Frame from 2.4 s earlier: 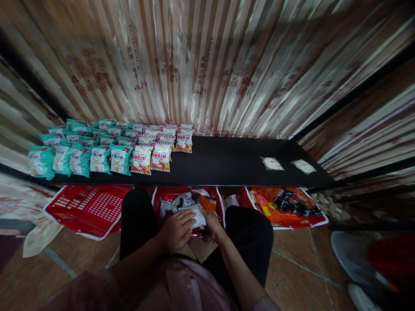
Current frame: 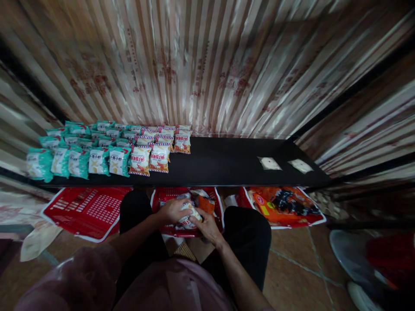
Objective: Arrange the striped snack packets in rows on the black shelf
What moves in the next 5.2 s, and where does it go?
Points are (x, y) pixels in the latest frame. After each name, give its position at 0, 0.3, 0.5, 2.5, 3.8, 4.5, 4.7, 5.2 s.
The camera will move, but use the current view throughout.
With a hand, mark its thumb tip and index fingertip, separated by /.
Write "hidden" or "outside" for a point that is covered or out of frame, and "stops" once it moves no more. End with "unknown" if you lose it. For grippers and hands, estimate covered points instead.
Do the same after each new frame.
striped-edge snack packet: (189, 214) (188, 212) (189, 210) (191, 202) (192, 184) (189, 169) (188, 167) (187, 161)
left hand: (191, 211)/(191, 204) (191, 209)/(187, 206) (188, 206)/(186, 204) (186, 198)/(186, 198) (186, 191)/(184, 182) (182, 176)/(181, 169) (182, 174)/(181, 167) (180, 168)/(180, 162)

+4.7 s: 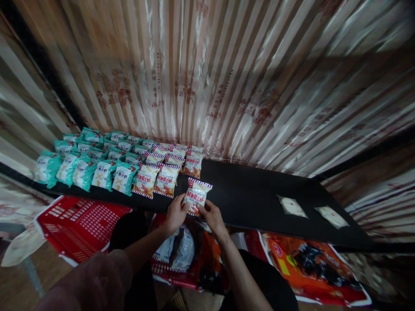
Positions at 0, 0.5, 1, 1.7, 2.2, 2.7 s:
striped-edge snack packet: (196, 197) (195, 188) (196, 183) (194, 172) (193, 168) (193, 168)
left hand: (187, 204)/(187, 195) (187, 196)/(187, 188) (187, 192)/(187, 183) (188, 192)/(187, 178) stops
right hand: (197, 204)/(197, 203) (196, 195)/(196, 194) (197, 188)/(196, 188) (195, 179)/(195, 179) (193, 176)/(194, 173) (194, 176)/(198, 170)

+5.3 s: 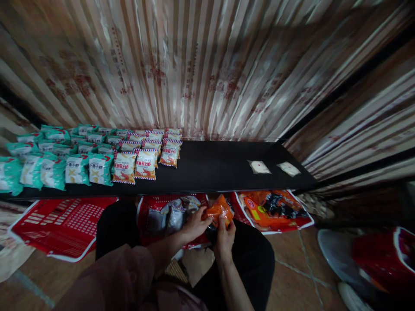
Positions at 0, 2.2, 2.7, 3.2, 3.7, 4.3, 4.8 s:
striped-edge snack packet: hidden (176, 212) (177, 217) (177, 222) (178, 222) (180, 227) (181, 231)
left hand: (210, 218)/(207, 208) (172, 212)/(171, 211) (173, 217)/(172, 214) (173, 220)/(172, 218) (169, 222)/(166, 209) (170, 237)/(179, 228) (176, 252)/(180, 230)
right hand: (224, 215)/(227, 214) (189, 220)/(190, 215) (191, 214)/(188, 212) (188, 215)/(185, 216) (187, 213)/(185, 216) (183, 213)/(183, 219) (182, 215)/(182, 219)

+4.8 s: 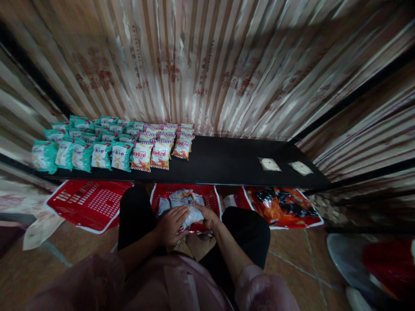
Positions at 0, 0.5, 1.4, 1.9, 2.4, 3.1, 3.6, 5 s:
striped-edge snack packet: (192, 216) (191, 213) (185, 216) (186, 214) (189, 209) (190, 206) (190, 203) (186, 184)
left hand: (188, 232)/(192, 214) (184, 219)/(189, 210) (186, 204)/(184, 210) (188, 203)/(185, 205) (188, 199)/(185, 199) (187, 197)/(188, 201) (187, 201)/(186, 204) (182, 184)/(181, 185)
right hand: (193, 203)/(192, 207) (194, 202)/(192, 208) (189, 208)/(185, 208) (188, 211)/(185, 210) unknown

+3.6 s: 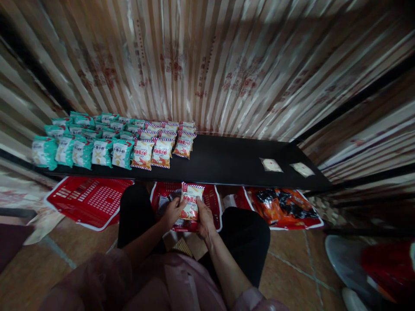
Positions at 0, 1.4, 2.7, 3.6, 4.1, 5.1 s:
striped-edge snack packet: (191, 202) (187, 183) (188, 163) (187, 156) (185, 153) (183, 153)
left hand: (188, 200)/(187, 203) (183, 183)/(182, 184) (180, 173)/(178, 165) (184, 176)/(183, 164) stops
right hand: (197, 197)/(193, 200) (189, 188)/(188, 186) (188, 168)/(188, 168) (188, 160)/(188, 161) (186, 159)/(186, 158) (185, 162)/(187, 158)

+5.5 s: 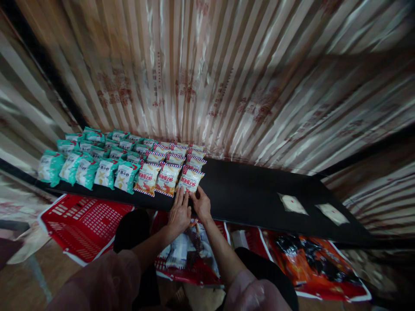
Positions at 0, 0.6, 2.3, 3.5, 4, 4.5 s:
left hand: (187, 208)/(188, 192) (188, 210)/(189, 193) (184, 203)/(189, 189) (182, 201)/(185, 187) (168, 203)/(172, 189) (160, 196)/(168, 185)

